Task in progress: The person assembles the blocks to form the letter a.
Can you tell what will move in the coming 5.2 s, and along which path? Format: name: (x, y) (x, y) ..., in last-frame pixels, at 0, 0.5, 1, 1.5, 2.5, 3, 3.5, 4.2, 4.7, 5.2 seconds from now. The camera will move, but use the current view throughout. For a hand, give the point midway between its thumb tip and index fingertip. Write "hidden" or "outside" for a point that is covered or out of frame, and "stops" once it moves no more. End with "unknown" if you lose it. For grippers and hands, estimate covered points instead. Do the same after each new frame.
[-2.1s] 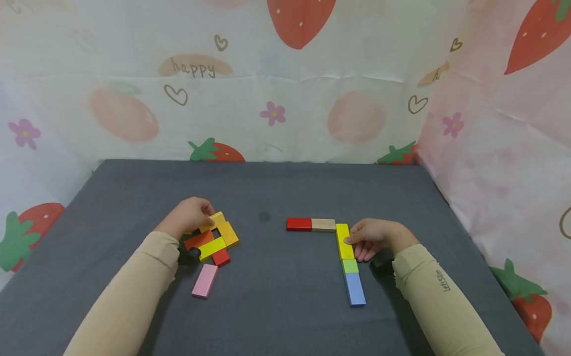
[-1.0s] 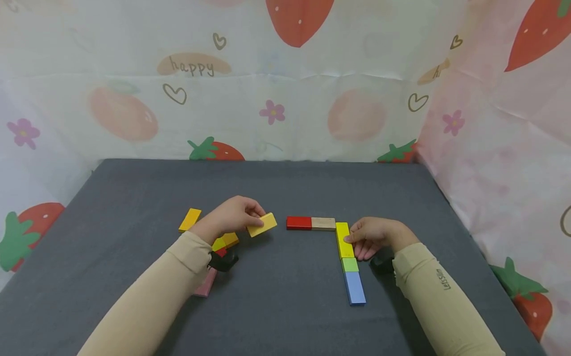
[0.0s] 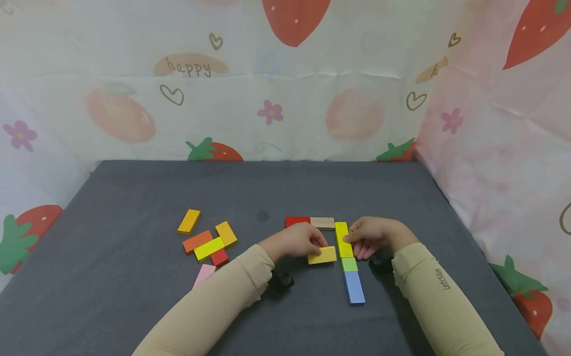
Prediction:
left hand: (318, 246) (321, 249) (323, 254) (322, 254) (256, 216) (232, 215) (228, 226) stops

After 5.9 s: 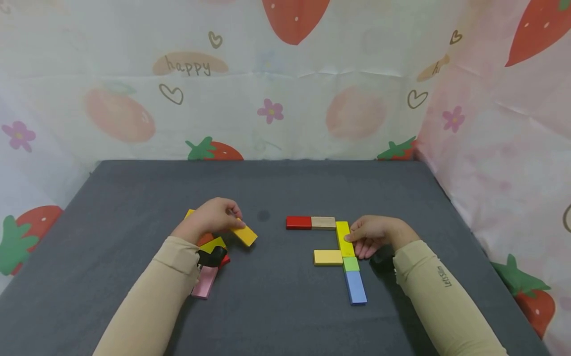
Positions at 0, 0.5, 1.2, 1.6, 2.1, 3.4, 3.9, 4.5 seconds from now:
golden yellow rectangular block: (244, 234) (279, 238) (296, 253) (299, 256) stops
left hand: (243, 222) (270, 229) (284, 247) (286, 253) (287, 254) (288, 255) (289, 254) (237, 224)

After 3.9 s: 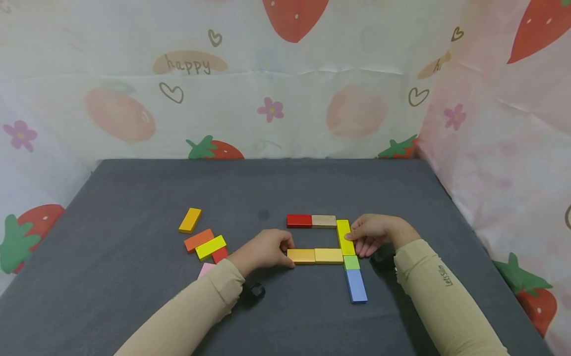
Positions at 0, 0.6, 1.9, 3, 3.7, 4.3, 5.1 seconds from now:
coral orange rectangular block: (199, 239) hidden (202, 240) (216, 232) (259, 245) (276, 259) (279, 265)
left hand: (289, 253) (238, 223) (206, 237) (219, 221) (261, 233) (277, 246) (278, 253)

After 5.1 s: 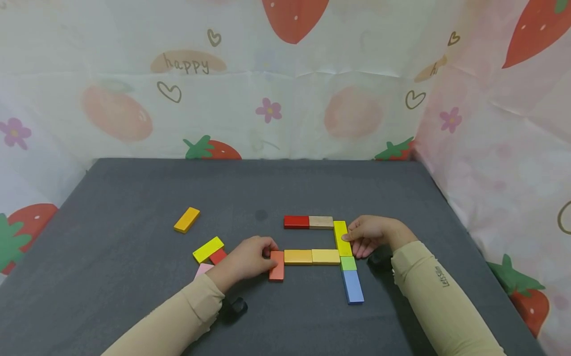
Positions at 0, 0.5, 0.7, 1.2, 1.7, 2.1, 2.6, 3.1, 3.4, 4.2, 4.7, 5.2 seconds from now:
bright yellow rectangular block: (208, 249) (208, 249) (208, 249) (208, 249) (208, 249) (209, 251) (211, 254) (211, 254) (209, 248) (261, 273) (280, 300) (280, 315)
left hand: (275, 254) (275, 257) (275, 258) (273, 257) (227, 235) (211, 243) (213, 248) (216, 240) (216, 232) (260, 253) (279, 280) (277, 298)

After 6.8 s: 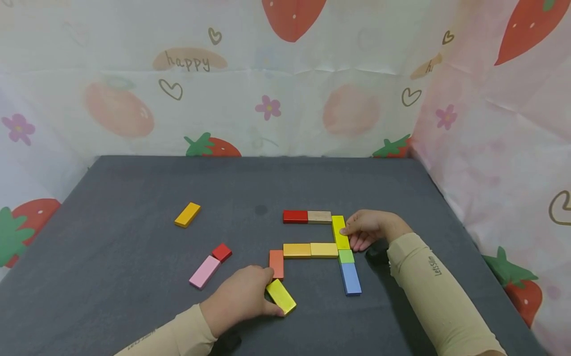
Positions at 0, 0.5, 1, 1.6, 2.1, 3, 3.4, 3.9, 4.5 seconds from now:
pink rectangular block: (204, 271) (204, 271) (206, 272) (210, 273) (224, 269) (305, 278) (315, 299) (314, 309) (314, 311)
left hand: (276, 292) (239, 260) (210, 264) (214, 270) (226, 263) (301, 272) (311, 290) (309, 296) (307, 298)

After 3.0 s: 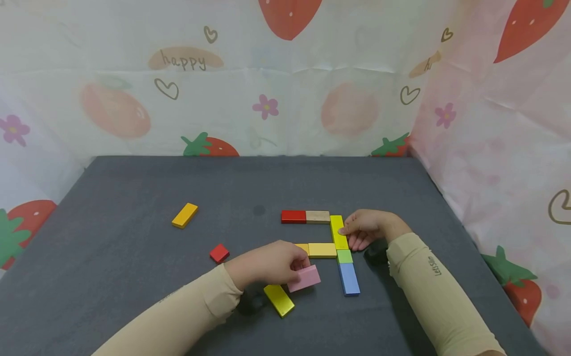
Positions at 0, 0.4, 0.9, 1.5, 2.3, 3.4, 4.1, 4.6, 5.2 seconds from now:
pink rectangular block: (303, 279) (313, 300) (313, 310) stops
small red square block: (219, 253) (219, 253) (219, 253) (219, 253) (219, 253) (220, 253) (257, 247) (314, 269) (340, 296)
left hand: (299, 272) (309, 291) (308, 297) (306, 299) (283, 265) (224, 247) (257, 239) (308, 259) (331, 282)

